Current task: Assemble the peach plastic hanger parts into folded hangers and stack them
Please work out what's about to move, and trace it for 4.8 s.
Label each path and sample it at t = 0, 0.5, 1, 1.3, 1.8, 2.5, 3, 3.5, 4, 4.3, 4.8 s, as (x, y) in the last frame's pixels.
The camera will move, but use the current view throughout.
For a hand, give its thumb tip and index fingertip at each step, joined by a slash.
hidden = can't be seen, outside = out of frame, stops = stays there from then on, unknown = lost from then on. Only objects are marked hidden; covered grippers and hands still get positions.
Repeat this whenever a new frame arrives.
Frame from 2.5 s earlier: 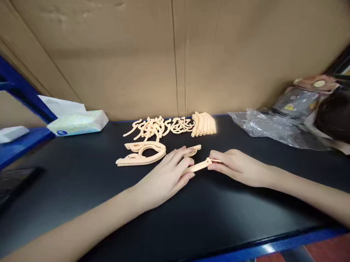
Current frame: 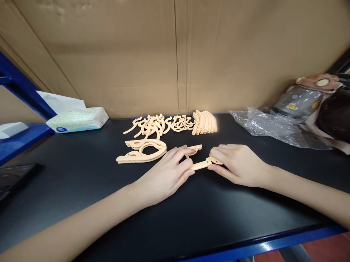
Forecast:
right hand: (209, 165)/(217, 166) (208, 165)/(222, 166) (207, 168)/(225, 170) unknown

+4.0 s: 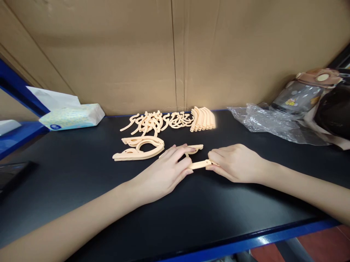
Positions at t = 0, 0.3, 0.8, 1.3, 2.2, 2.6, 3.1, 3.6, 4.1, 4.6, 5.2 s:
peach folding hanger: (192, 159) (192, 159) (193, 159) (190, 158) (190, 158) (190, 159) (191, 160) (192, 165) (194, 168) (194, 161) (198, 171)
left hand: (190, 170)/(188, 175) (190, 170)/(188, 174) (191, 170)/(190, 170) (195, 173)/(190, 160) (195, 175)/(184, 167) (196, 177)/(188, 165) (196, 181)/(193, 161) (198, 183)/(194, 157) (198, 180)/(193, 162) (198, 179)/(198, 153) (179, 163)/(194, 152)
right hand: (207, 166)/(216, 166) (207, 166)/(217, 165) (207, 170)/(218, 170) (219, 180)/(220, 187) (214, 177)/(211, 179) (214, 177)/(211, 178) (214, 179)/(212, 180) (209, 177)/(209, 178) (208, 192)/(212, 177) (214, 175)/(205, 177) (211, 159)/(203, 163)

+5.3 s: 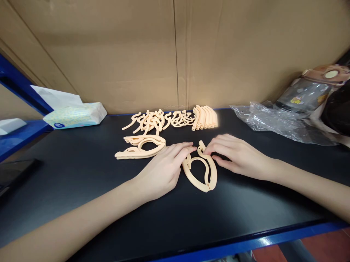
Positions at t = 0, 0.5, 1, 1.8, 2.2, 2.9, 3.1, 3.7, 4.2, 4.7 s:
peach folding hanger: (200, 170) (201, 171) (204, 173) (198, 160) (198, 160) (197, 162) (196, 164) (195, 165) (140, 129) (143, 141)
left hand: (178, 162)/(196, 151) (183, 167)/(198, 151) (198, 190)/(200, 157) (196, 180)/(195, 147) (197, 183)/(196, 147) (198, 184)/(199, 149) (199, 188)/(200, 150) (196, 183)/(200, 150) (143, 141)/(146, 119) (146, 151)/(151, 128)
right hand: (213, 156)/(206, 158) (211, 156)/(207, 157) (209, 158)/(205, 155) (209, 156)/(217, 162) (210, 156)/(218, 162) (211, 160)/(216, 166) (211, 163)/(217, 169) (214, 136)/(208, 155) (211, 145)/(208, 155) (208, 153)/(208, 159)

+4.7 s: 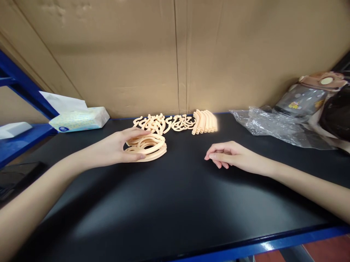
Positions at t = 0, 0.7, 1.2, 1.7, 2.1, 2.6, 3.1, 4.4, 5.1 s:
left hand: (148, 155)/(152, 133) (143, 158)/(153, 135) (146, 159)/(154, 136) (146, 158)/(153, 135) (136, 160)/(143, 131) (134, 159)/(137, 130) (133, 160)/(137, 131) (130, 158)/(136, 130) (129, 158)/(135, 130)

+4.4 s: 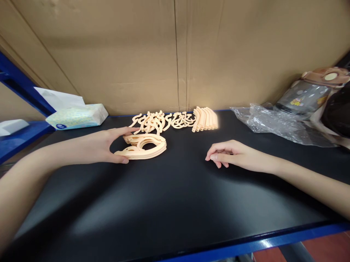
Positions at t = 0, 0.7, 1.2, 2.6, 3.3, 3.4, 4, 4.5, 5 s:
pair of curved peach hanger arms: (212, 118) (212, 118) (212, 118) (212, 118) (213, 117) (213, 117) (218, 115) (218, 106) (198, 159)
left hand: (129, 156)/(136, 128) (129, 156)/(135, 127) (128, 154)/(134, 127) (178, 177)/(191, 166) unknown
right hand: (210, 158)/(209, 164) (210, 158)/(209, 164) (211, 158)/(209, 164) (211, 141)/(209, 145) (211, 112)/(214, 110) (212, 113)/(214, 110) (214, 112)/(216, 109) (216, 105)/(216, 98) (205, 165)/(195, 158)

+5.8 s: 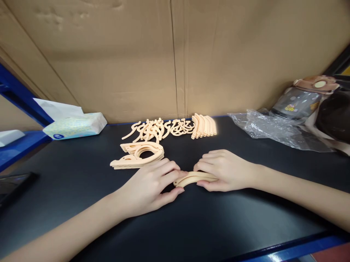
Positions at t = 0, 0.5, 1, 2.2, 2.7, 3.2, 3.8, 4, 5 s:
peach hanger hook: hidden hidden (189, 127) (180, 117) (180, 159) (180, 162) stops
left hand: (181, 187)/(189, 177) (181, 189)/(189, 179) (182, 189)/(188, 179) (180, 189)/(187, 180) (176, 180)/(170, 186) (176, 180)/(170, 187) (163, 157)/(163, 158) (143, 128)/(140, 130) unknown
right hand: (198, 183)/(198, 175) (196, 178)/(197, 168) (191, 127)/(191, 128) (182, 125)/(184, 129) (184, 169)/(191, 170) (182, 169)/(192, 170) (196, 150)/(207, 152) (209, 155)/(220, 159) (208, 154)/(219, 158)

